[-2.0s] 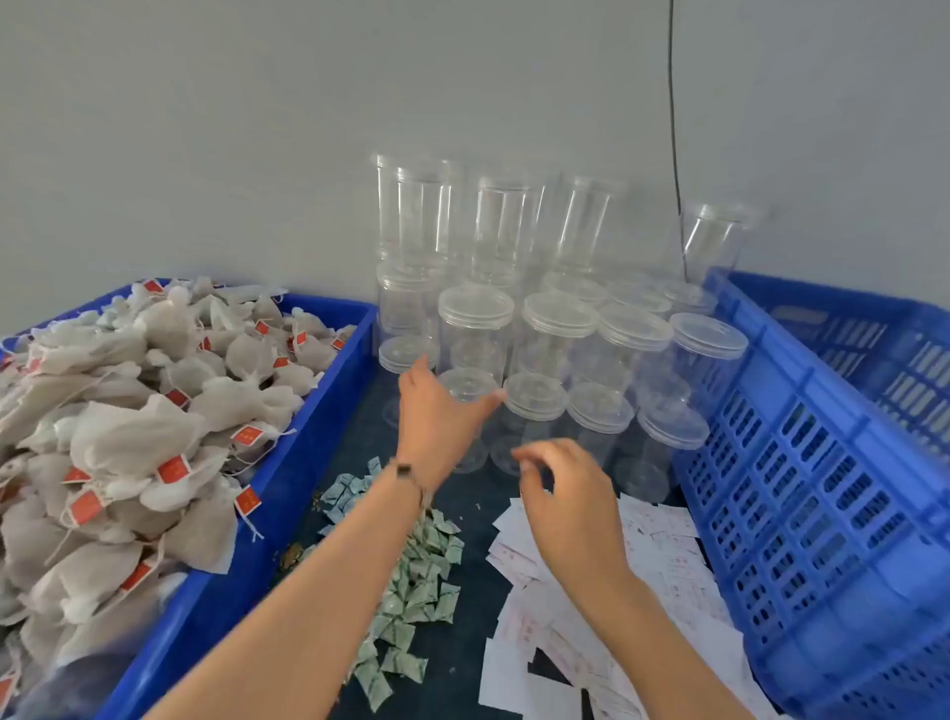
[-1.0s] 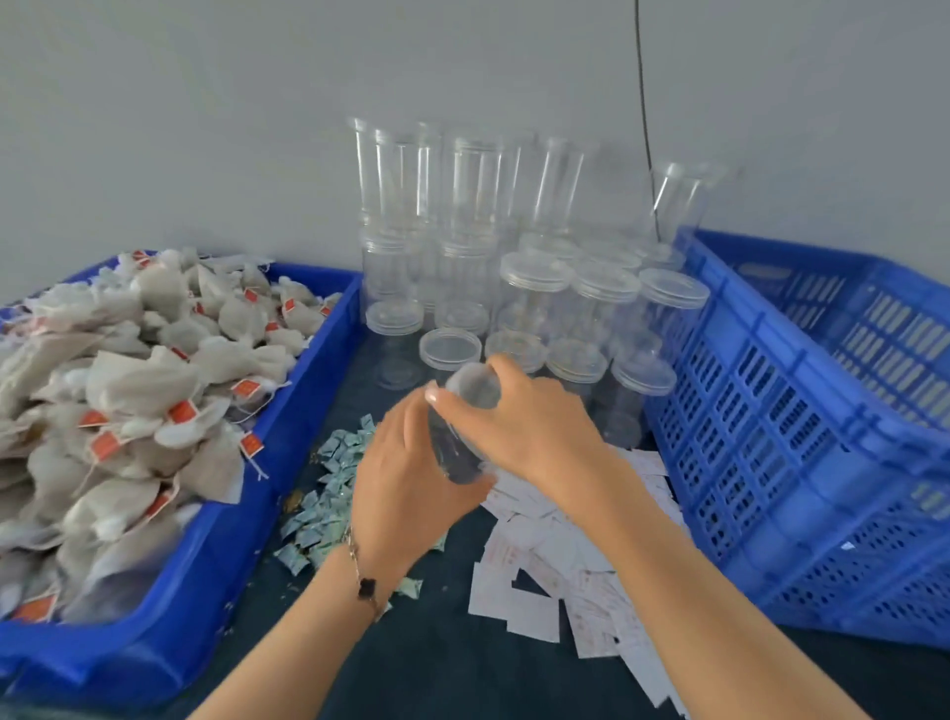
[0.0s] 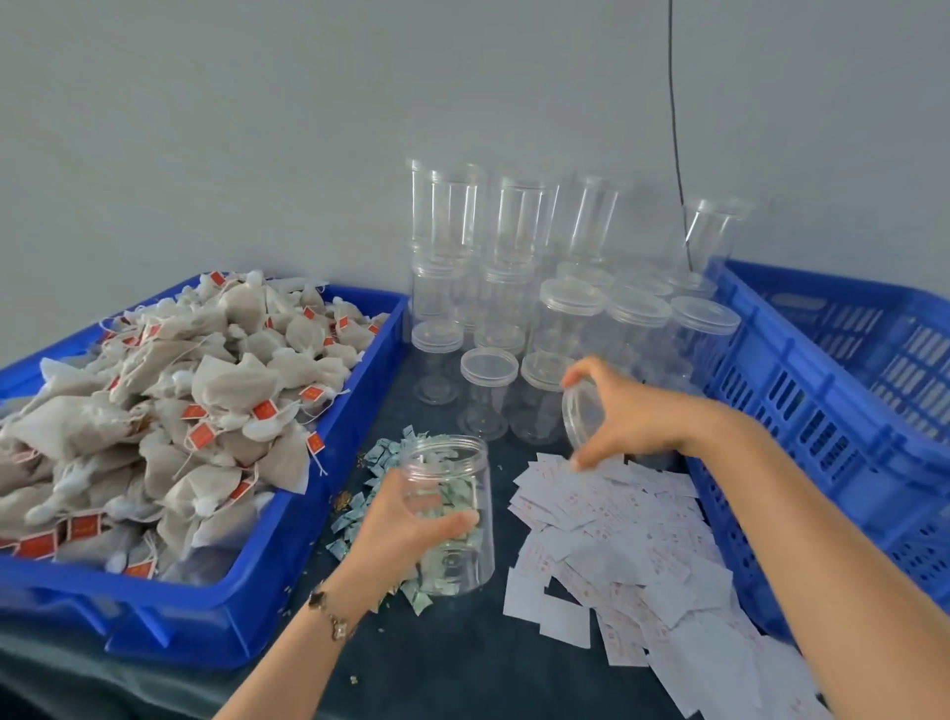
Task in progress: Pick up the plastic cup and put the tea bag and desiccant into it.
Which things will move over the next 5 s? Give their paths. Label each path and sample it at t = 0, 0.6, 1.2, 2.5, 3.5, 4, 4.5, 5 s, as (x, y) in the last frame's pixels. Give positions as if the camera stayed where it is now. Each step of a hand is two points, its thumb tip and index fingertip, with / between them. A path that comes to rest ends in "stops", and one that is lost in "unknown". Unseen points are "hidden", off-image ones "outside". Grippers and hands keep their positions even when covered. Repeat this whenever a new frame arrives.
clear plastic jar: (450, 517) (414, 491) (358, 529) (378, 497) (366, 494) (353, 505) (362, 495) (366, 503)
clear round lid: (582, 416) (500, 458) (509, 454) stops
white tea bag with red tag: (233, 382) (233, 382) (233, 380) (389, 508) hidden hidden hidden hidden
white tea bag with red tag: hidden hidden hidden (194, 411) (194, 411) (190, 419) (301, 488) (329, 500)
left hand: (486, 523)/(444, 464) (460, 531)/(405, 463) (406, 540)/(348, 479) (423, 527)/(355, 463) (411, 524)/(336, 456) (401, 529)/(337, 461) (410, 521)/(339, 458) (409, 539)/(335, 467)
right hand: (567, 477)/(550, 392) (494, 429)/(495, 397) (227, 429)/(232, 382) (315, 406)/(293, 405) (288, 392)/(270, 394) (237, 387)/(237, 382) (323, 445)/(324, 443) (284, 425)/(292, 417)

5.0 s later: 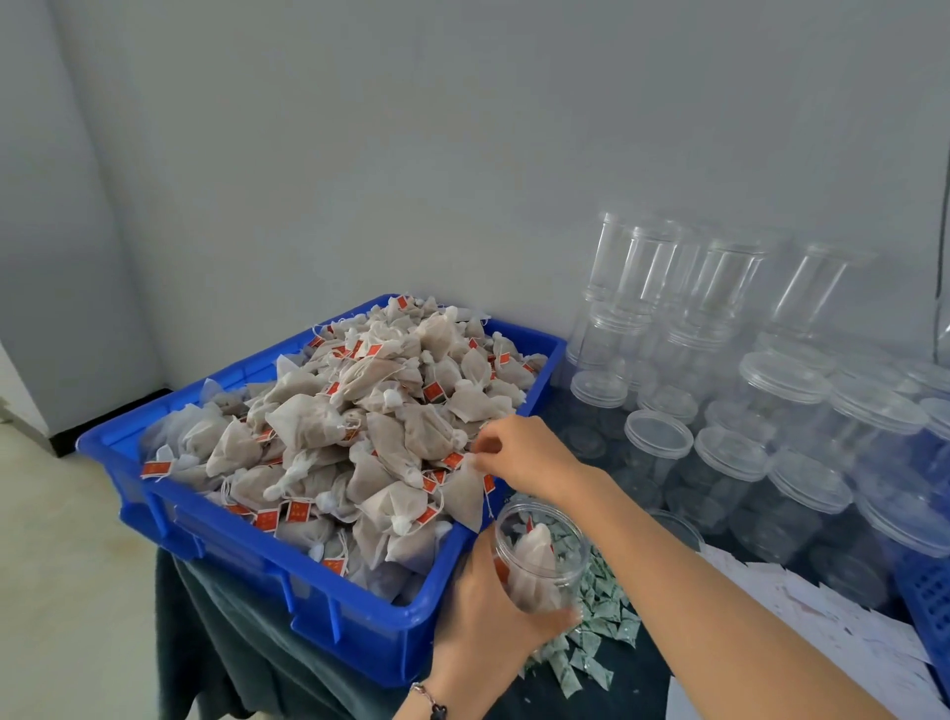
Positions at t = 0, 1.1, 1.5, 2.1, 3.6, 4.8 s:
clear plastic jar: (537, 558) (575, 584) (573, 563) (580, 572) (684, 657) (685, 646)
white tea bag with red tag: (463, 493) (576, 575) (565, 552) (572, 560) (675, 639) (670, 627)
white paper slip: hidden hidden hidden hidden (755, 638) (697, 648)
left hand: (582, 614)/(503, 509) (624, 634)/(560, 518) (623, 635)/(555, 523) (629, 645)/(558, 529) outside/(671, 607) outside/(676, 601)
right hand: (466, 457)/(470, 449) (575, 545)/(543, 550) (616, 533)/(612, 516) (666, 565)/(657, 536) (798, 658)/(773, 653) (746, 642)/(736, 626)

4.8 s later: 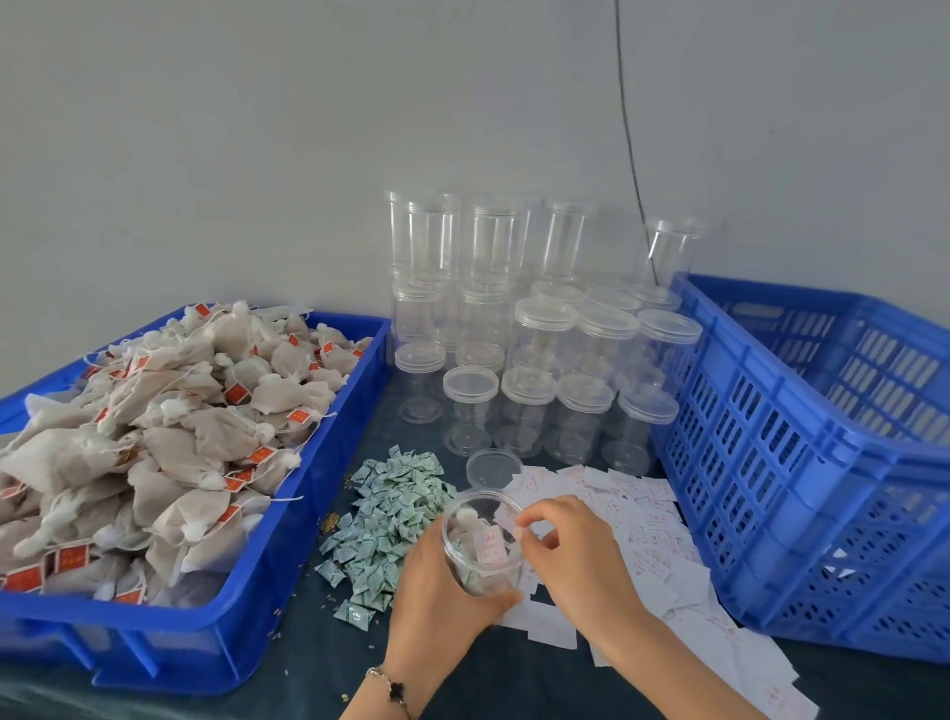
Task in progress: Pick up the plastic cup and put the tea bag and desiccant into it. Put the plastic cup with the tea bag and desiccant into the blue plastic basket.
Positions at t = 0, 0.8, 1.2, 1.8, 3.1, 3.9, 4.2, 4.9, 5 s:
clear plastic jar: (482, 545) (942, 345) (881, 436) hidden hidden hidden hidden hidden hidden
clear plastic jar: (540, 343) (540, 343) (540, 343) (540, 343) (540, 343) (535, 348) (532, 386) (493, 558) (489, 561)
clear round lid: (545, 313) (545, 313) (545, 313) (545, 313) (545, 313) (540, 313) (537, 342) (492, 525) (487, 525)
white paper slip: (491, 543) (909, 333) hidden hidden hidden hidden hidden hidden hidden
left hand: (521, 594)/(475, 513) (931, 364)/(870, 319) (820, 414)/(792, 408) (829, 413)/(843, 431) (556, 391)/(555, 375) (542, 370)/(503, 329) (555, 396)/(493, 350) (534, 582)/(471, 530) (534, 586)/(475, 540)
right hand: (517, 522)/(509, 514) outside (876, 471)/(892, 477) (844, 473)/(830, 479) (595, 375)/(585, 355) (546, 393)/(558, 362) (555, 427)/(554, 383) (501, 507)/(516, 481) (469, 518)/(508, 489)

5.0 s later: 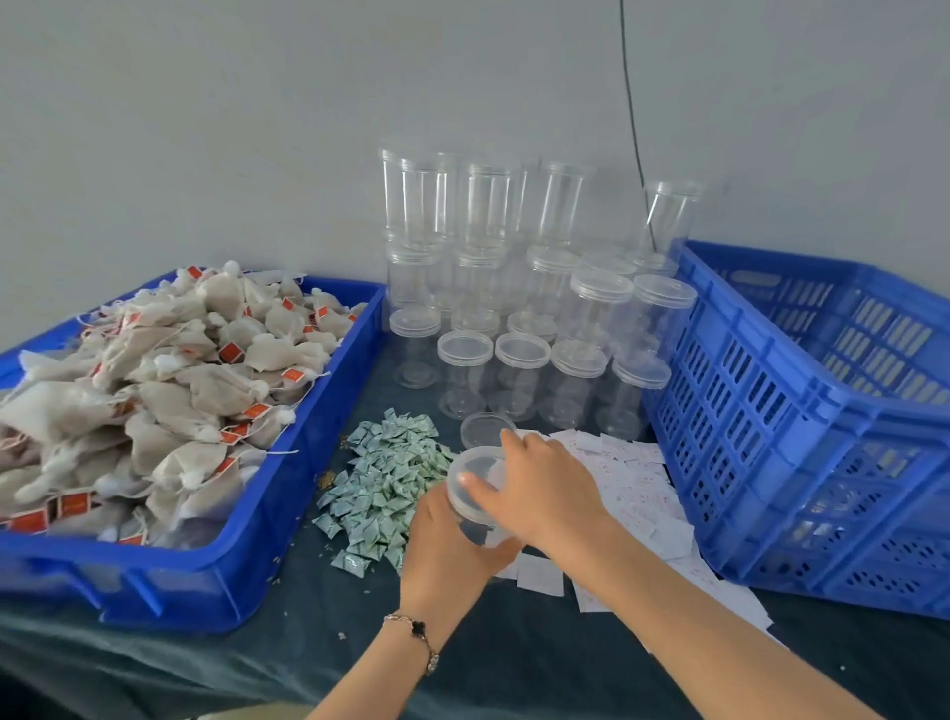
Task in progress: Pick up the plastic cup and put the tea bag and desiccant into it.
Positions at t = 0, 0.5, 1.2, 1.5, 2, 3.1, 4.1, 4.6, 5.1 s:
clear plastic jar: (482, 515) (481, 532) (488, 539) (484, 537) (481, 521) (380, 447) (330, 485) (329, 465) (344, 457)
clear round lid: (481, 480) (474, 494) (469, 482) (466, 478) (477, 430) hidden (479, 432) stops
white tea bag with red tag: hidden hidden hidden hidden hidden (206, 386) (151, 402) (316, 465) hidden
left hand: (525, 539)/(469, 495) (520, 547)/(460, 498) (515, 547)/(469, 495) (517, 550)/(458, 505) (517, 544)/(455, 500) (429, 479)/(348, 428) (378, 495)/(311, 446) (390, 492)/(323, 453) (357, 499)/(333, 475)
right hand: (464, 473)/(503, 447) (476, 527)/(441, 474) (424, 509)/(417, 487) (428, 488)/(480, 462) (488, 478)/(437, 421) (381, 372)/(372, 368) (188, 382)/(193, 375) (307, 431)/(314, 432) (166, 458)/(179, 441)

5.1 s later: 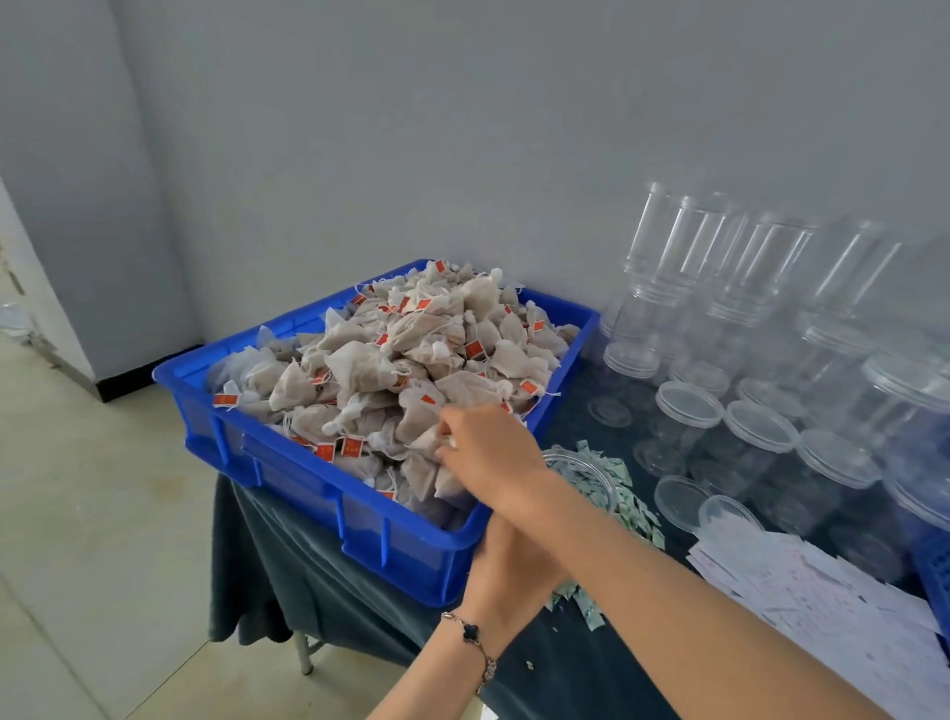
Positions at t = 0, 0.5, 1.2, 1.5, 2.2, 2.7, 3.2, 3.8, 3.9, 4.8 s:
clear plastic jar: (576, 487) (563, 504) (559, 509) (570, 500) hidden hidden hidden (553, 516) (588, 481) (594, 517)
white tea bag with red tag: (432, 442) (549, 482) hidden hidden hidden hidden hidden hidden hidden hidden
white tea bag with red tag: (469, 389) (469, 389) (468, 393) (535, 376) hidden hidden hidden hidden hidden hidden
white tea bag with red tag: hidden (471, 457) (471, 457) (471, 457) (471, 457) hidden hidden (560, 527) hidden hidden
white tea bag with red tag: hidden (427, 419) (427, 419) (427, 419) (427, 412) (427, 408) (427, 408) (420, 408) (410, 409) (583, 516)
left hand: (582, 536)/(553, 499) (615, 544)/(546, 472) (610, 549)/(532, 463) (617, 553)/(545, 467) unknown
right hand: (435, 436)/(442, 423) (529, 449)/(546, 447) (492, 381)/(488, 373) (549, 338)/(534, 332) unknown

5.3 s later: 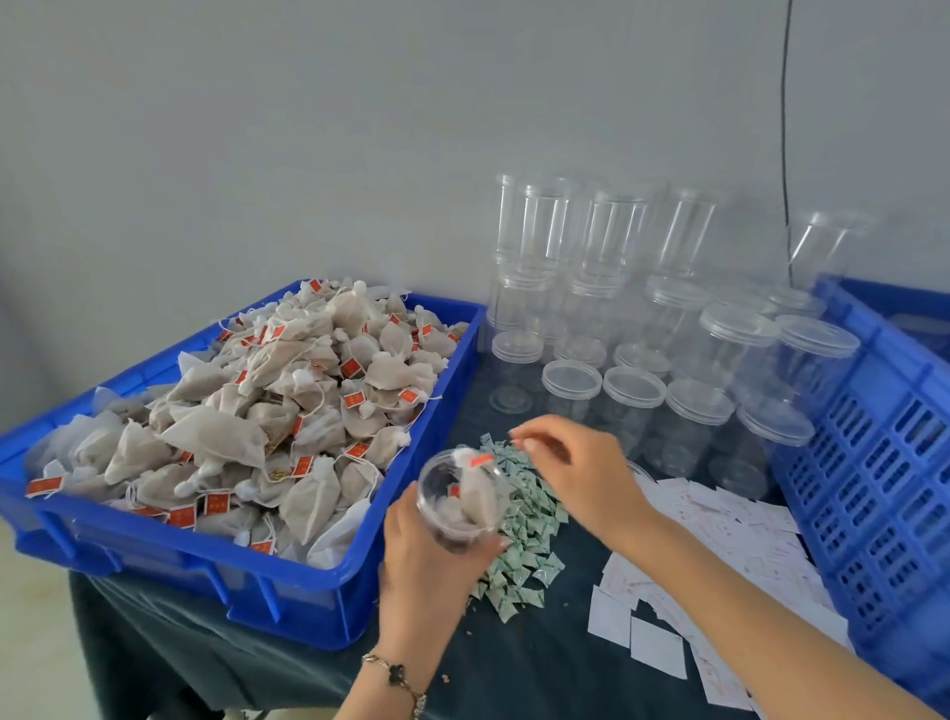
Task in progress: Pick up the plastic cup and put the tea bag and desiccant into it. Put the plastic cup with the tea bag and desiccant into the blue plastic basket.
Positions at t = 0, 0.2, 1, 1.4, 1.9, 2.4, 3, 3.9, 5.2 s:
clear plastic jar: (462, 502) (457, 503) (553, 529) (615, 577) (616, 584) (614, 585) (614, 589) (913, 436) (907, 427)
white tea bag with red tag: (477, 493) (462, 493) (544, 513) (602, 552) (602, 562) (606, 564) (593, 582) hidden hidden
small green desiccant packet: hidden (539, 525) (585, 480) hidden hidden hidden hidden hidden hidden
white paper slip: hidden hidden hidden hidden (664, 601) (658, 516) (613, 547) (920, 403) hidden
left hand: (508, 543)/(434, 481) (507, 542)/(442, 486) (605, 583)/(535, 500) (669, 641)/(625, 565) (662, 657)/(595, 558) (665, 649)/(585, 553) (664, 652)/(589, 550) outside/(900, 323) (887, 405)/(883, 381)
right hand: (523, 443)/(504, 438) (547, 522)/(526, 509) (582, 470)/(587, 463) (664, 549)/(651, 531) (671, 592)/(663, 575) (669, 508)/(675, 505) (620, 520)/(610, 522) outside (875, 422)/(877, 426)

